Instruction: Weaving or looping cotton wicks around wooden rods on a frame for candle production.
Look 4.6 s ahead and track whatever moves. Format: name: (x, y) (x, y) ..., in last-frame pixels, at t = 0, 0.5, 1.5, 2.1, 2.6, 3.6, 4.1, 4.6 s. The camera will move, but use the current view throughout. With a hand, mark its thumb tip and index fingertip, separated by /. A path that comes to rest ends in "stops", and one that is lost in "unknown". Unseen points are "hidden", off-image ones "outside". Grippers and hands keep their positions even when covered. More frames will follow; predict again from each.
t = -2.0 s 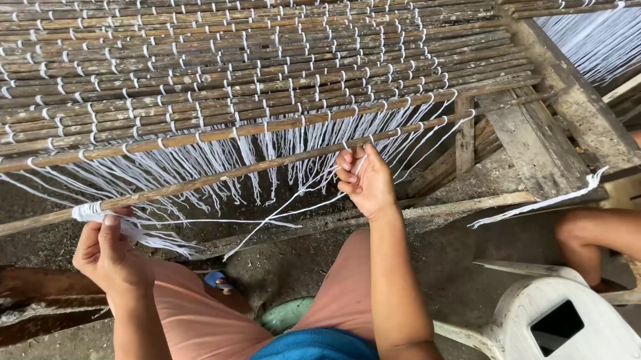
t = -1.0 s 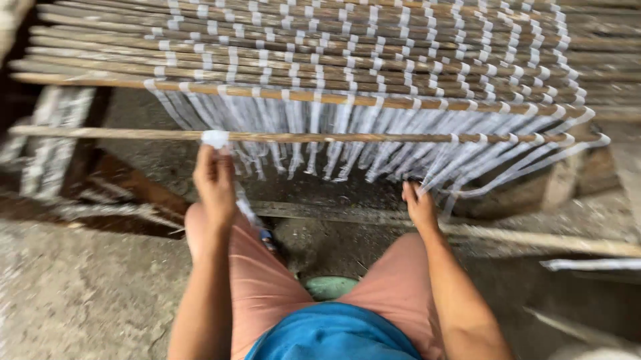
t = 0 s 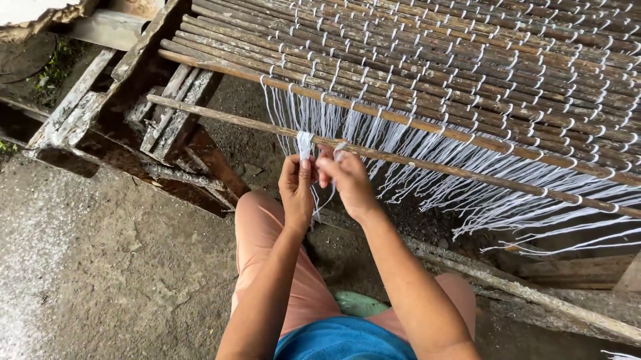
bundle of white cotton wicks: (304, 152) (304, 154) (306, 158) (304, 157) (301, 157) (295, 154) stops
right hand: (319, 163)/(316, 152) (328, 153)/(320, 158) (333, 151)/(322, 167) (332, 155)/(316, 170) (325, 172)/(323, 168) (366, 197)/(365, 169) (434, 180)/(413, 189) (493, 192)/(463, 205)

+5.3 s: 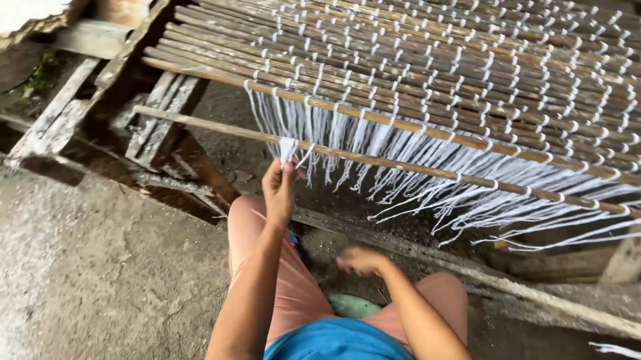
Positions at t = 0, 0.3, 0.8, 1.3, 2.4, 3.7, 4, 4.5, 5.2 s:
left hand: (289, 159)/(299, 165) (290, 164)/(296, 168) (290, 161)/(298, 162) (290, 162)/(296, 159) (290, 163)/(293, 154) (290, 161)/(298, 162) (281, 162)/(296, 161) (279, 163)/(290, 163) (278, 166)/(287, 168)
right hand: (338, 261)/(342, 269) (299, 167)/(298, 159) (296, 158)/(299, 148) (294, 192)/(300, 172) (312, 164)/(309, 135) (345, 230)/(351, 233) (329, 258)/(335, 265) (313, 157)/(313, 152) (306, 153)/(307, 149)

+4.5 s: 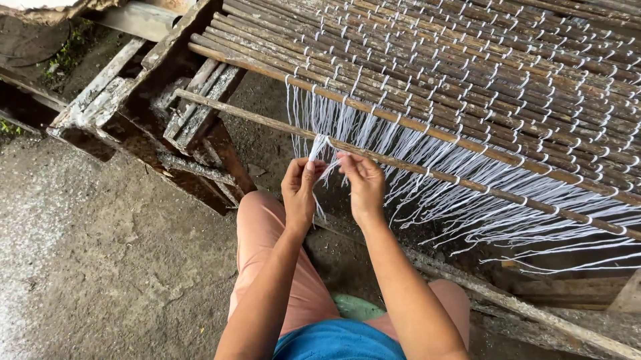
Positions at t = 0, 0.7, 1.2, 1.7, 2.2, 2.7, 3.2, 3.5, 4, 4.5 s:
bundle of white cotton wicks: (317, 152) (317, 153) (316, 149) (317, 150) (317, 149) (316, 151) (300, 146) (289, 143) (288, 146) (274, 137)
left hand: (310, 161)/(320, 162) (308, 163)/(316, 166) (310, 158)/(319, 161) (312, 160)/(319, 166) (314, 159)/(321, 164) (305, 161)/(319, 168) (287, 151)/(295, 153) (274, 146)/(282, 149) (282, 157)/(290, 159) (272, 144)/(279, 147)
right hand: (343, 158)/(343, 154) (336, 154)/(337, 150) (366, 160)/(347, 163) (396, 162)/(369, 168) (365, 190)/(346, 204) (336, 282)/(344, 286) (314, 155)/(316, 154) (342, 160)/(332, 152) (315, 148)/(296, 150) (329, 148)/(311, 157)

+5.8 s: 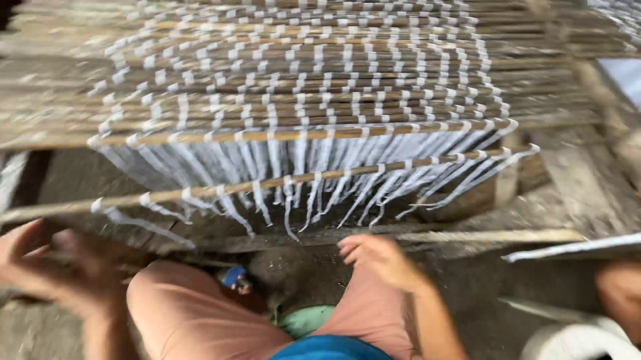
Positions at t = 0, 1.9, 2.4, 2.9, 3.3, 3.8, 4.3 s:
wooden rod: hidden outside (311, 6) (312, 146) (277, 172) (319, 162) (294, 162)
bundle of white cotton wicks: hidden outside (230, 25) (242, 237) (224, 231) (248, 202) (270, 197)
right hand: (359, 258)/(343, 243) outside unknown

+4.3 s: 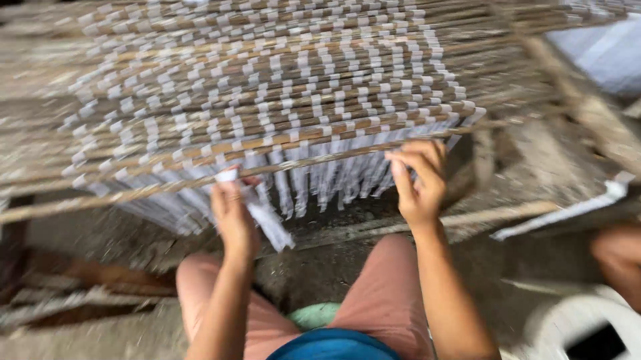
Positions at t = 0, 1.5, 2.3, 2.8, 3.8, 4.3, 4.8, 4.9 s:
bundle of white cotton wicks: (252, 205) (223, 201) (232, 211) (210, 205) (202, 204) (200, 202) (212, 204) (211, 204)
left hand: (226, 183)/(235, 172) (217, 199)/(227, 200) (249, 202)/(248, 199) (227, 199)/(227, 203) (203, 203)/(221, 205) (204, 203)/(220, 200) (213, 203)/(214, 202) (211, 202)/(217, 203)
right hand: (392, 162)/(386, 156) (245, 188)/(243, 186) (248, 190)/(244, 188) (269, 187)/(264, 176) (454, 145)/(442, 155) (481, 136)/(462, 147) (380, 202)/(376, 213) (340, 234)/(347, 240)

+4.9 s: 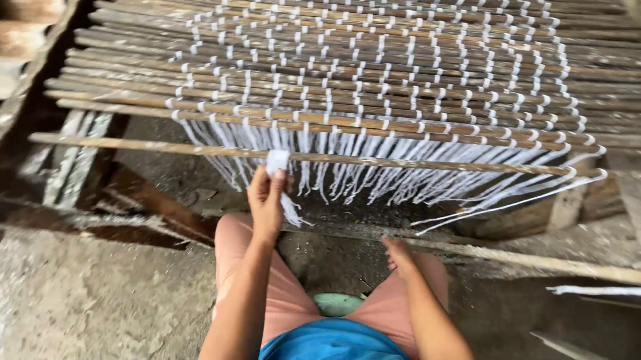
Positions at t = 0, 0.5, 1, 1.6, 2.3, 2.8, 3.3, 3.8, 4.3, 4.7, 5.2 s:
bundle of white cotton wicks: (278, 172) (282, 175) (273, 172) (265, 172) (266, 175) (268, 177) (269, 182) (255, 173) (238, 169) (241, 171) (249, 175)
left hand: (279, 171)/(283, 173) (281, 180)/(287, 179) (265, 177)/(274, 178) (263, 181)/(274, 182) (270, 183)/(275, 185) (278, 191)/(280, 193) (274, 191)/(278, 196) (261, 180)/(270, 184) (252, 171)/(256, 171) (253, 173)/(259, 176) (259, 175)/(266, 179)
right hand: (380, 235)/(384, 242) (290, 171)/(289, 166) (318, 169)/(319, 168) (276, 180)/(277, 168) (282, 174)/(285, 170) (283, 175)/(282, 172) (279, 183)/(279, 178) (322, 174)/(313, 159) (467, 175)/(457, 184) (518, 173)/(499, 180) (425, 206)/(407, 216)

